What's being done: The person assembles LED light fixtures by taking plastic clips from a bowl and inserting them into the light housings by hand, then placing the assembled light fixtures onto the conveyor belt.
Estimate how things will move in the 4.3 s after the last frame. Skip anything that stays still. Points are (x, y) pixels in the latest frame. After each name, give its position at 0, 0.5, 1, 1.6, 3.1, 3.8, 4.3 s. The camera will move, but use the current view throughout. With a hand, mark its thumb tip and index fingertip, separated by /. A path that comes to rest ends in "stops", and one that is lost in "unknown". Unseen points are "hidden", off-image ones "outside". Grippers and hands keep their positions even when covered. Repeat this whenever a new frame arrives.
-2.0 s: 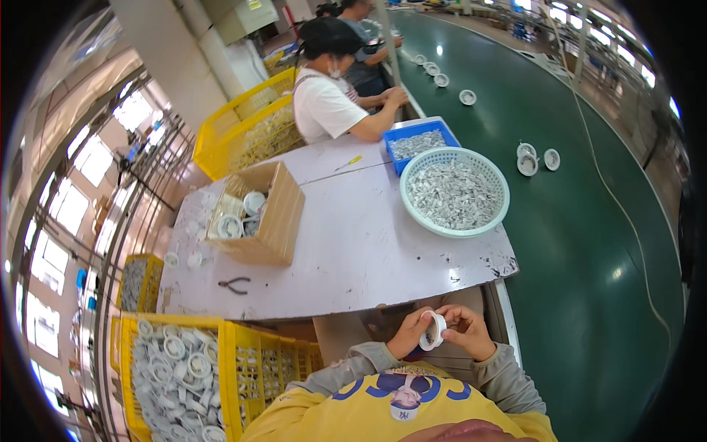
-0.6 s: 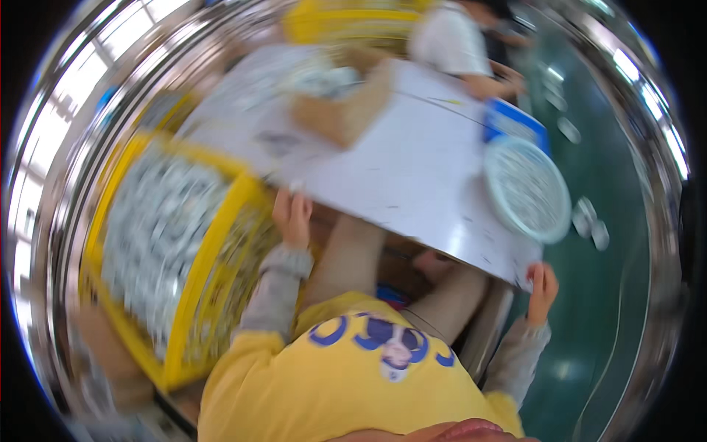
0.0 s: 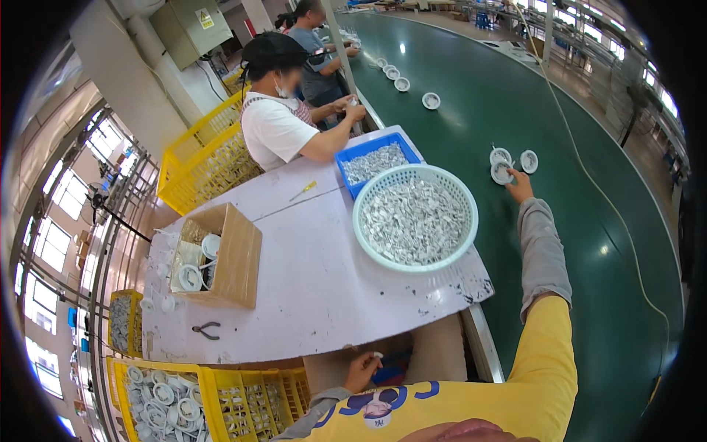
round white light housing: (503, 172) (542, 207) (546, 319) (469, 350) (393, 356) (399, 362) (400, 373)
small white plastic clip: hidden hidden hidden hidden (432, 291) (424, 337) (425, 338)
left hand: (377, 359)/(381, 357) (384, 358)/(387, 356) (422, 358)/(427, 356) (438, 368)/(441, 348) (401, 349)/(401, 343) (404, 354)/(407, 345) (408, 363)/(414, 353)
right hand: (508, 183)/(510, 170) (542, 215)/(543, 216) (555, 297)/(550, 284) (469, 329)/(465, 318) (431, 295)/(432, 288) (428, 345)/(430, 336) (429, 346)/(422, 329)

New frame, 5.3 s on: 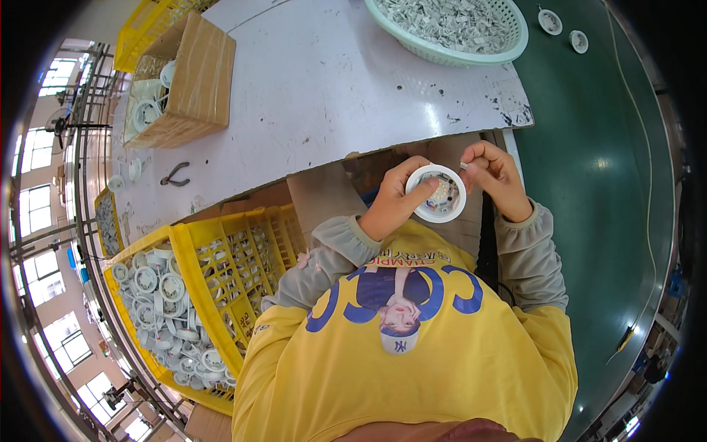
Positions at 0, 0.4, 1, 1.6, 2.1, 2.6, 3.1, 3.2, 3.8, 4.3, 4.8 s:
round white light housing: (436, 193) (441, 194) (447, 198) (450, 199) (446, 197) (444, 198) (441, 202) (441, 203) (438, 208) stops
left hand: (435, 184)/(438, 179) (441, 187)/(442, 180) (450, 190)/(449, 178) (449, 191)/(450, 179) (445, 189)/(447, 178) (440, 190)/(444, 176) (441, 187)/(439, 185) (442, 187)/(438, 185) (438, 185)/(434, 192) stops
right hand: (467, 172)/(466, 164) (466, 172)/(461, 162) (465, 181)/(458, 172) (469, 184)/(462, 175) (462, 198)/(460, 171) (453, 194)/(451, 168) (450, 197)/(451, 177) (449, 197)/(450, 175) (445, 200)/(448, 195) (444, 203)/(453, 200) (446, 204)/(456, 203)

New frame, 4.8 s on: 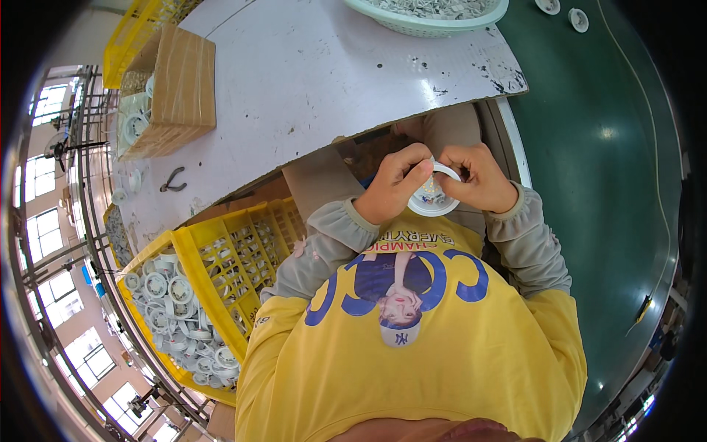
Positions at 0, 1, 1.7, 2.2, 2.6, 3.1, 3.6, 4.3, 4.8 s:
round white light housing: (434, 188) (436, 189) (438, 200) (434, 175) (426, 176) (429, 181) (427, 172) (414, 132) (211, 168)
left hand: (430, 167)/(427, 174) (433, 165)/(430, 173) (433, 179)/(431, 185) (430, 165)/(432, 163) (408, 152)/(434, 149) (415, 158)/(442, 153) (412, 150)/(436, 147) (393, 124)/(406, 112) (201, 174)/(195, 166)
right hand: (441, 180)/(451, 178) (441, 179)/(446, 177) (443, 192)/(450, 190) (444, 171)/(447, 168) (453, 165)/(434, 148) (446, 172)/(441, 154) (446, 186)/(448, 162) (477, 133)/(467, 132) (503, 109)/(493, 108)

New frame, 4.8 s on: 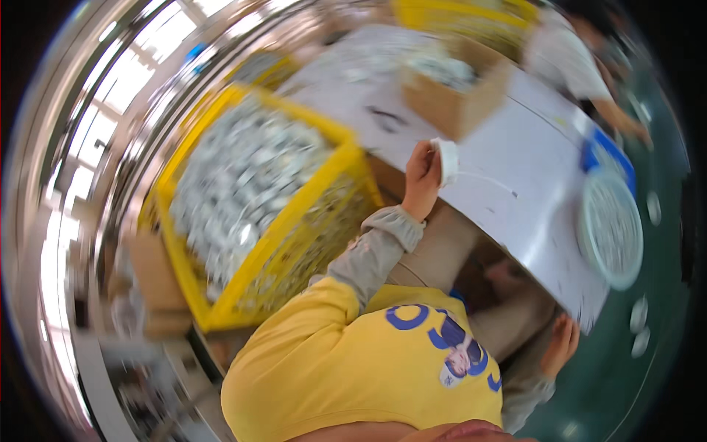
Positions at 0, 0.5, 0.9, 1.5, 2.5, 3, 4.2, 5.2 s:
round white light housing: (444, 162) (252, 139) hidden hidden hidden hidden hidden hidden
round white light housing: (638, 315) (638, 315) (638, 315) (635, 309) (616, 351) (584, 344) (529, 340) (526, 334)
left hand: (437, 156)/(438, 148) (253, 138)/(247, 136) (406, 137)/(408, 137) (509, 224)/(514, 225) (517, 222)/(520, 225) (579, 316)/(575, 321) (527, 336)/(530, 337) (523, 332)/(525, 329)
right hand: (570, 322)/(565, 316) (561, 308)/(556, 305) (600, 304)/(597, 302) (624, 306)/(646, 304) (623, 376)/(614, 328) (558, 349)/(592, 330) (594, 243)/(596, 232) (612, 255)/(614, 253)

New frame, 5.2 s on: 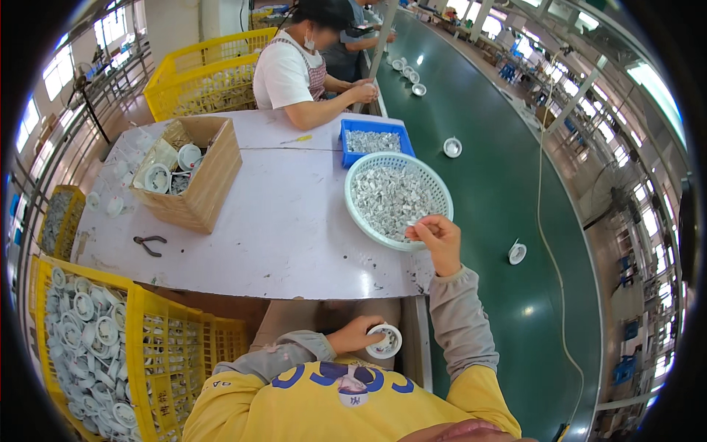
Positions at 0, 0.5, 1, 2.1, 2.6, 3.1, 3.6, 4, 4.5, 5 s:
round white light housing: (383, 341) (375, 329) (375, 327) (387, 343) (384, 349) (385, 349) (381, 353) stops
small white plastic clip: (412, 225) (425, 275) (405, 302) (393, 324) hidden hidden hidden hidden hidden hidden
left hand: (384, 338)/(385, 333) (375, 324)/(377, 320) (376, 320)/(379, 313) (391, 338)/(388, 331) (388, 344)/(386, 340) (388, 347)/(387, 340) (382, 350)/(385, 344) (387, 334)/(386, 340) (388, 335)/(383, 341) (386, 338)/(380, 343)
right hand: (418, 228)/(419, 224) (428, 281)/(434, 272) (409, 309)/(412, 300) (400, 334)/(396, 328) (398, 340)/(394, 333) (397, 346)/(393, 343) (390, 351)/(394, 349) stops

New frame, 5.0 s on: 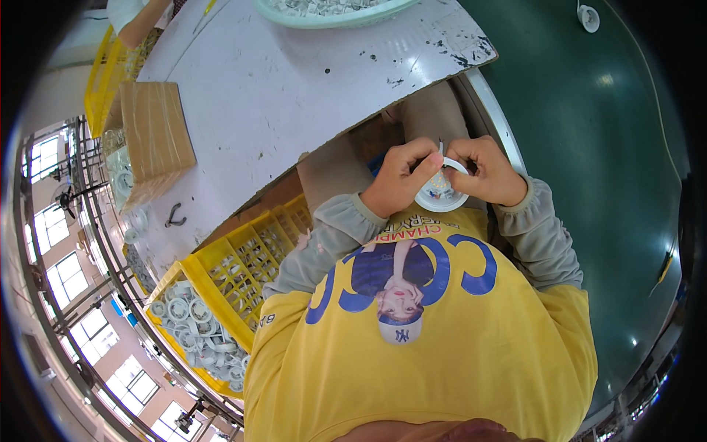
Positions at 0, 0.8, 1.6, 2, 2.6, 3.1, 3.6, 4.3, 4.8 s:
round white light housing: (441, 185) (436, 171) (436, 180) (435, 173) (439, 178) (438, 167) (422, 173) (421, 161) (424, 163)
left hand: (441, 161)/(437, 169) (431, 149)/(430, 159) (429, 153)/(428, 164) (427, 147)/(428, 159) (432, 155)/(427, 164) (428, 150)/(430, 153) (394, 145)/(425, 144) (404, 133)/(428, 136) (412, 138)/(430, 143)
right hand: (450, 176)/(457, 174) (441, 163)/(440, 162) (439, 169)/(442, 170) (437, 166)/(438, 164) (437, 169)/(440, 171) (439, 161)/(441, 157) (445, 158)/(427, 134) (438, 150)/(433, 141) (441, 178)/(442, 153)

